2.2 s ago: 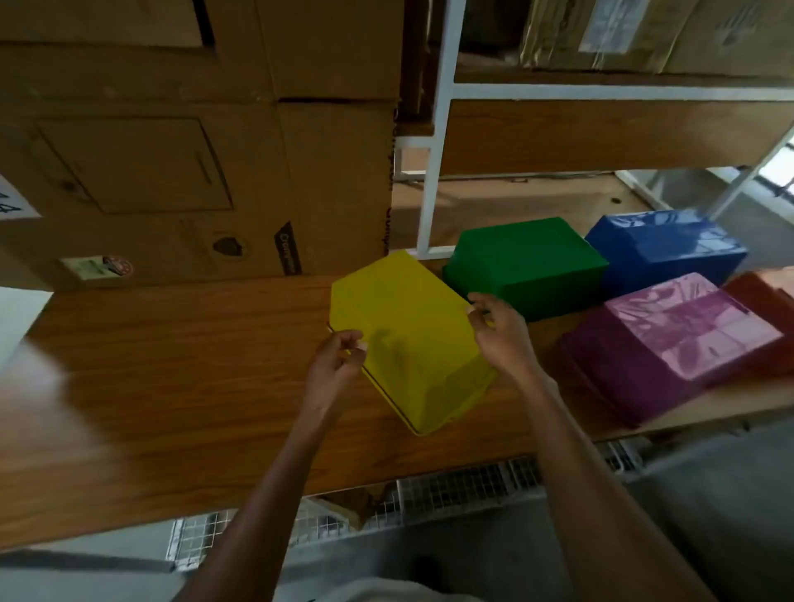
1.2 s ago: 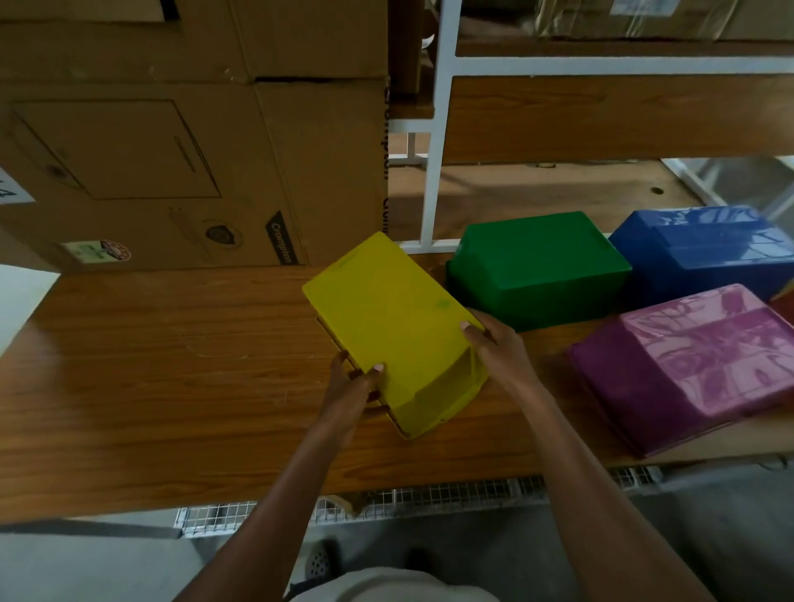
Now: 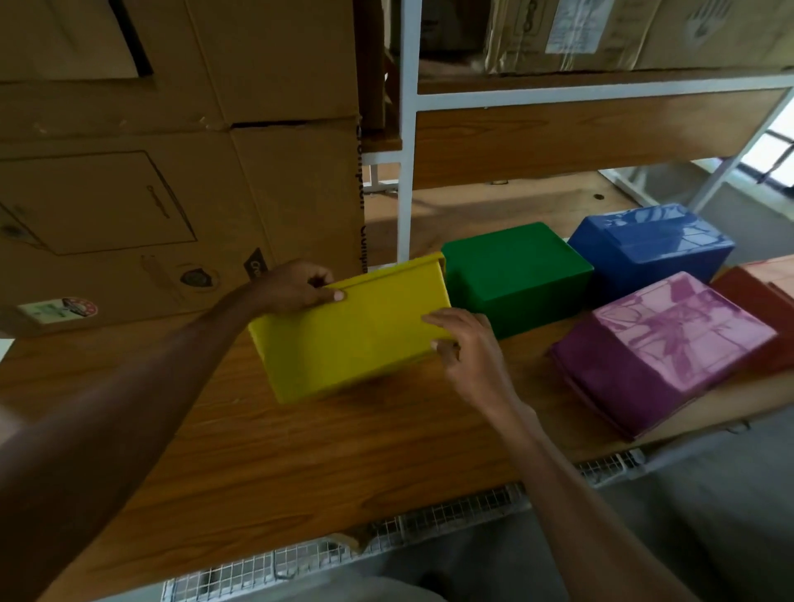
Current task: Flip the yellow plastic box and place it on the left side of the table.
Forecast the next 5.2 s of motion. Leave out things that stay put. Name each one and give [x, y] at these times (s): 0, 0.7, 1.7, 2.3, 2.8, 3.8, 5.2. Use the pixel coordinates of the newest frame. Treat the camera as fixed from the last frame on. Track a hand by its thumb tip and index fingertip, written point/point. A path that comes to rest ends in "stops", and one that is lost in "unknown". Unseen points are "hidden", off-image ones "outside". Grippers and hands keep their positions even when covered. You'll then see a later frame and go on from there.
yellow plastic box: [352, 329] [348, 340] [339, 379] [127, 466] [23, 454] outside outside
left hand: [349, 294]/[329, 301] [416, 358]/[403, 316] [267, 387]/[271, 366] [3, 496]/[22, 456] outside outside outside
right hand: [437, 346]/[427, 317] [397, 306]/[413, 306] [406, 348]/[400, 347] [236, 415]/[224, 409] [146, 404]/[133, 399] [21, 401]/[38, 387] [2, 399]/[23, 384]

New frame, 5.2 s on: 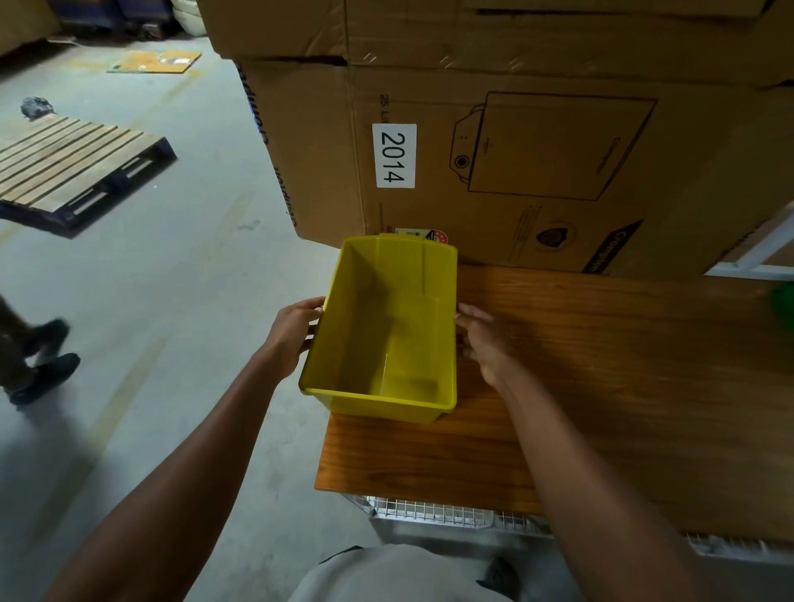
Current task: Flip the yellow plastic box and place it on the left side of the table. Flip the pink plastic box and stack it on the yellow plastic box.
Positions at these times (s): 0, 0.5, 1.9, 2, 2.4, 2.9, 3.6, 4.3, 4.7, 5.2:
left hand: [312, 315]/[328, 302] [339, 292]/[345, 286] outside outside outside outside outside outside outside outside
right hand: [455, 315]/[453, 305] [505, 340]/[499, 326] outside outside outside outside outside outside outside outside

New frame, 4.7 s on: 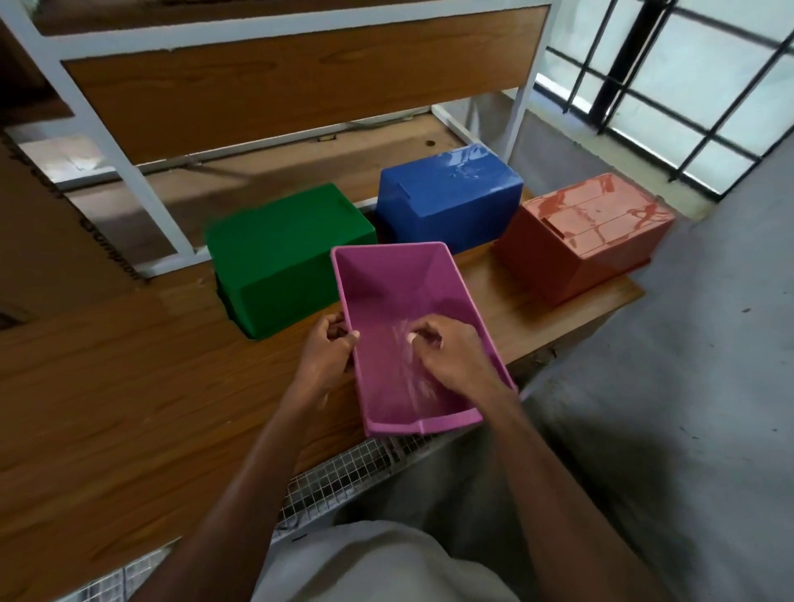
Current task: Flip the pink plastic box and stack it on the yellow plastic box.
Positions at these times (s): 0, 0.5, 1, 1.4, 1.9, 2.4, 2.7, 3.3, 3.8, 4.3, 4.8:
pink plastic box: [413, 335] [407, 343] [375, 395] [194, 505] outside outside outside outside outside outside outside
left hand: [354, 330]/[349, 315] [338, 343]/[334, 328] [285, 416]/[292, 396] [60, 582]/[80, 538] outside outside outside outside outside outside outside
right hand: [411, 338]/[409, 332] [464, 320]/[461, 319] [436, 352]/[427, 361] [272, 420]/[255, 428] outside outside outside outside outside outside outside

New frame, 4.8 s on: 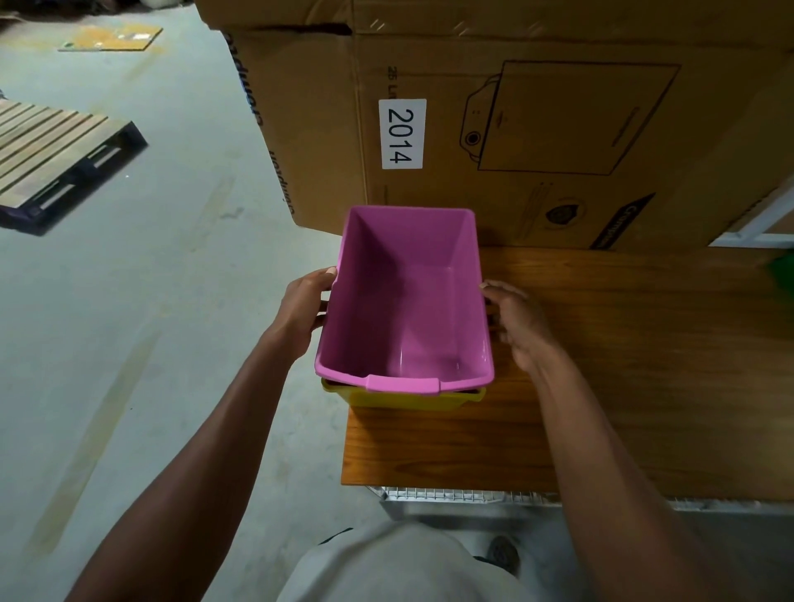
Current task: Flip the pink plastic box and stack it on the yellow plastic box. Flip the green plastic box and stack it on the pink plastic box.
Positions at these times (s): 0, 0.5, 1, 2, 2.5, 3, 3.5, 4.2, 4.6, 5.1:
green plastic box: [783, 273] [783, 273] [783, 273] [783, 273] [783, 273] outside [783, 292] outside outside outside
left hand: [329, 274]/[347, 274] [327, 271]/[338, 269] [386, 250]/[389, 246] outside outside outside outside outside outside outside
right hand: [482, 285]/[477, 282] [486, 292]/[481, 285] [564, 332]/[557, 317] outside outside outside outside outside outside outside

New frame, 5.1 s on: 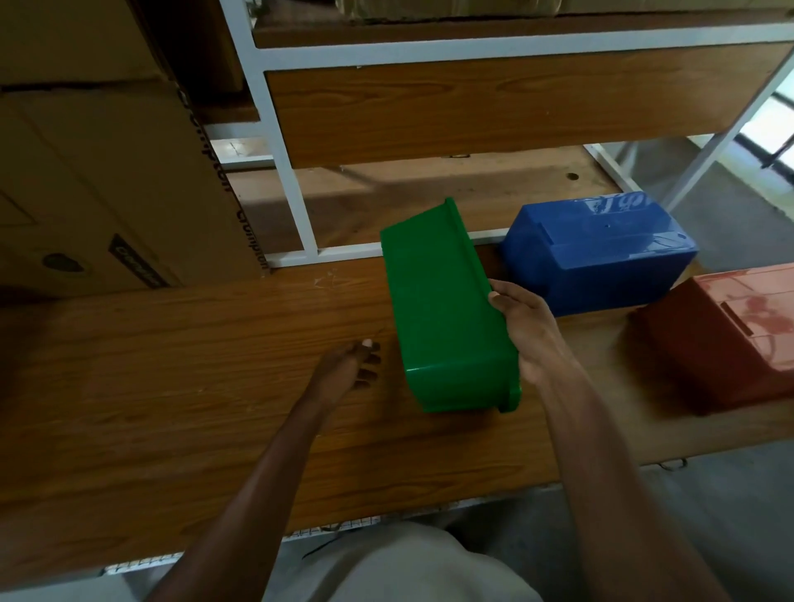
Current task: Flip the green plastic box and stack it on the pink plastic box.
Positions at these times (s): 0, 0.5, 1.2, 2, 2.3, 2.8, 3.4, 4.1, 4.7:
green plastic box: [449, 310] [407, 317] [378, 340] [320, 395] [209, 453] outside outside outside outside
left hand: [366, 341]/[378, 349] [340, 302]/[352, 295] [303, 335]/[310, 321] [224, 419]/[234, 400] [71, 512]/[104, 480] outside outside outside outside
right hand: [495, 296]/[474, 286] [365, 319]/[369, 304] [435, 307]/[436, 288] [385, 337]/[366, 345] [281, 366]/[260, 377] outside outside outside outside

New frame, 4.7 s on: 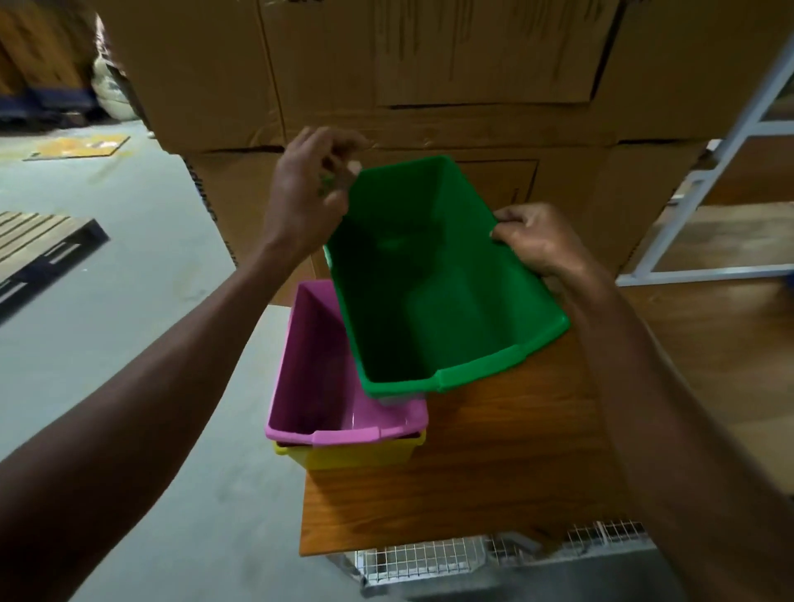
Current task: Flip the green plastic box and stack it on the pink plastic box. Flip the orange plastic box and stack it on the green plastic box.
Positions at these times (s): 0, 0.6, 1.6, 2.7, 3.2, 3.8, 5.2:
green plastic box: [437, 276] [443, 306] [362, 291] [344, 339] [346, 339] [346, 343] hidden
left hand: [353, 164]/[358, 147] [451, 189]/[460, 177] [289, 256]/[304, 257] [265, 320]/[286, 322] [268, 321]/[283, 325] [291, 301]/[294, 294] outside
right hand: [489, 228]/[483, 219] [473, 206]/[463, 193] [433, 238]/[429, 250] [402, 306]/[393, 307] [408, 314]/[396, 315] [452, 334]/[454, 324] outside

